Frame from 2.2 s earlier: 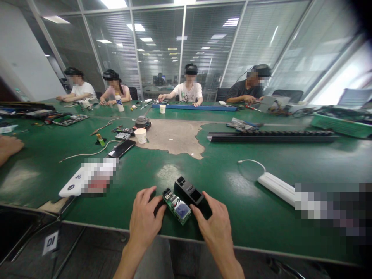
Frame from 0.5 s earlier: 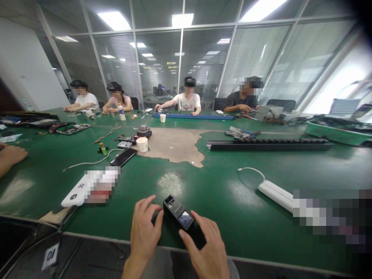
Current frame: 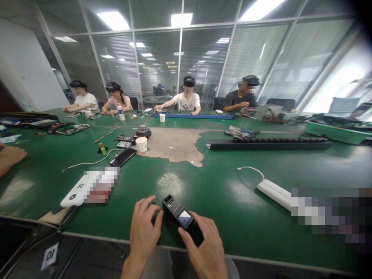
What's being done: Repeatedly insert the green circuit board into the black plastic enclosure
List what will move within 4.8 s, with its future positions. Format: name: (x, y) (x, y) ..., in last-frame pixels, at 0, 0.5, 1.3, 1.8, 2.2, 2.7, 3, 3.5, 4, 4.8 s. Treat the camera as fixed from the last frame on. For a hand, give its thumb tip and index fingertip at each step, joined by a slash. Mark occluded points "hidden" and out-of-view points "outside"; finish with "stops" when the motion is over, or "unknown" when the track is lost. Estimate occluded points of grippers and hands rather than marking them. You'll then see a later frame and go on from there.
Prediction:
black plastic enclosure: (177, 212) (185, 196) (189, 197) (188, 201) (180, 208) (176, 212) (177, 212) (177, 211) (188, 195) (187, 197)
right hand: (184, 227)/(190, 213) (193, 210)/(198, 200) (196, 208)/(203, 198) (197, 214)/(203, 204) (189, 221)/(195, 209) (184, 226)/(191, 210) (185, 229)/(192, 211) (186, 225)/(190, 212) (197, 208)/(202, 198) (195, 209)/(200, 195)

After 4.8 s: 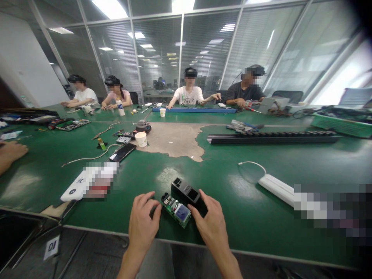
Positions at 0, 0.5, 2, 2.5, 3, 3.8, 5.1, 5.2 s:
black plastic enclosure: (186, 192) (184, 195) (176, 208) (187, 190) (183, 191) (185, 191) (176, 206) (175, 208)
right hand: (193, 204)/(199, 190) (194, 208)/(198, 198) (184, 223)/(189, 208) (195, 205)/(200, 193) (191, 200)/(195, 189) (193, 201)/(196, 191) (187, 222)/(190, 204) (187, 223)/(190, 204)

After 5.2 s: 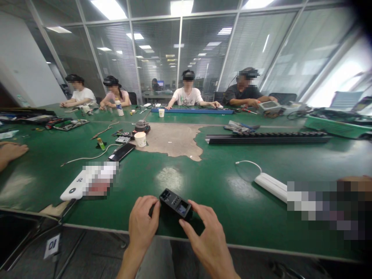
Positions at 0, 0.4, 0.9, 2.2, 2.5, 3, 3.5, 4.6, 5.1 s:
black plastic enclosure: (176, 205) (176, 205) (176, 204) (183, 186) (183, 187) (185, 188) (177, 199) (176, 206) (177, 209)
right hand: (187, 219)/(190, 201) (184, 222)/(192, 201) (186, 218)/(189, 204) (192, 197)/(197, 184) (191, 197)/(198, 182) (195, 198)/(199, 188) (188, 210)/(193, 197) (183, 223)/(192, 203) (185, 222)/(191, 204)

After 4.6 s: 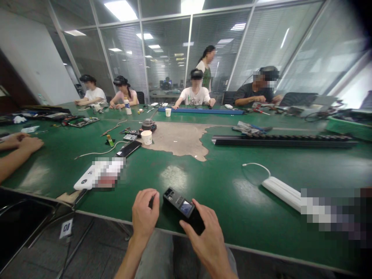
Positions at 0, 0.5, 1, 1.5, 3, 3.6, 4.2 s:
black plastic enclosure: (178, 203) (179, 206) (181, 195) (190, 186) (185, 196) (178, 203) (178, 206)
right hand: (185, 220)/(194, 201) (187, 219)/(193, 202) (191, 207)/(196, 195) (199, 196)/(202, 186) (195, 206)/(198, 196) (188, 215)/(191, 201) (188, 219)/(192, 203)

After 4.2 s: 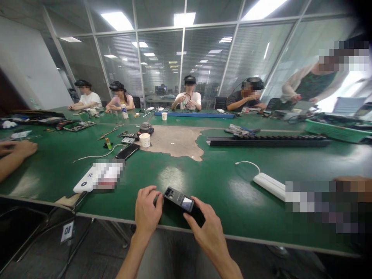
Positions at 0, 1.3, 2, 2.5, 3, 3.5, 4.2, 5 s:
black plastic enclosure: (178, 201) (185, 186) (188, 186) (181, 193) (178, 197) (177, 200) (178, 199) (185, 186)
right hand: (188, 212)/(192, 197) (193, 194)/(197, 183) (196, 194)/(199, 186) (190, 203)/(194, 192) (188, 208)/(191, 196) (187, 212)/(193, 194) (186, 209)/(189, 197) (192, 193)/(197, 183)

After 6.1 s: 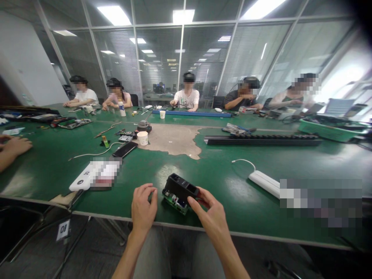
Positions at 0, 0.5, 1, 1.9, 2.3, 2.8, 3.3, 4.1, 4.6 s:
black plastic enclosure: (181, 188) (180, 191) (177, 194) (176, 197) (176, 192) (188, 185) (187, 186) (176, 191) (175, 198)
right hand: (190, 198)/(192, 189) (188, 199)/(191, 189) (186, 204)/(189, 191) (182, 209)/(188, 198) (183, 203)/(189, 192) (194, 193)/(200, 185) (192, 196)/(201, 184) (184, 201)/(190, 190) (182, 209)/(188, 196)

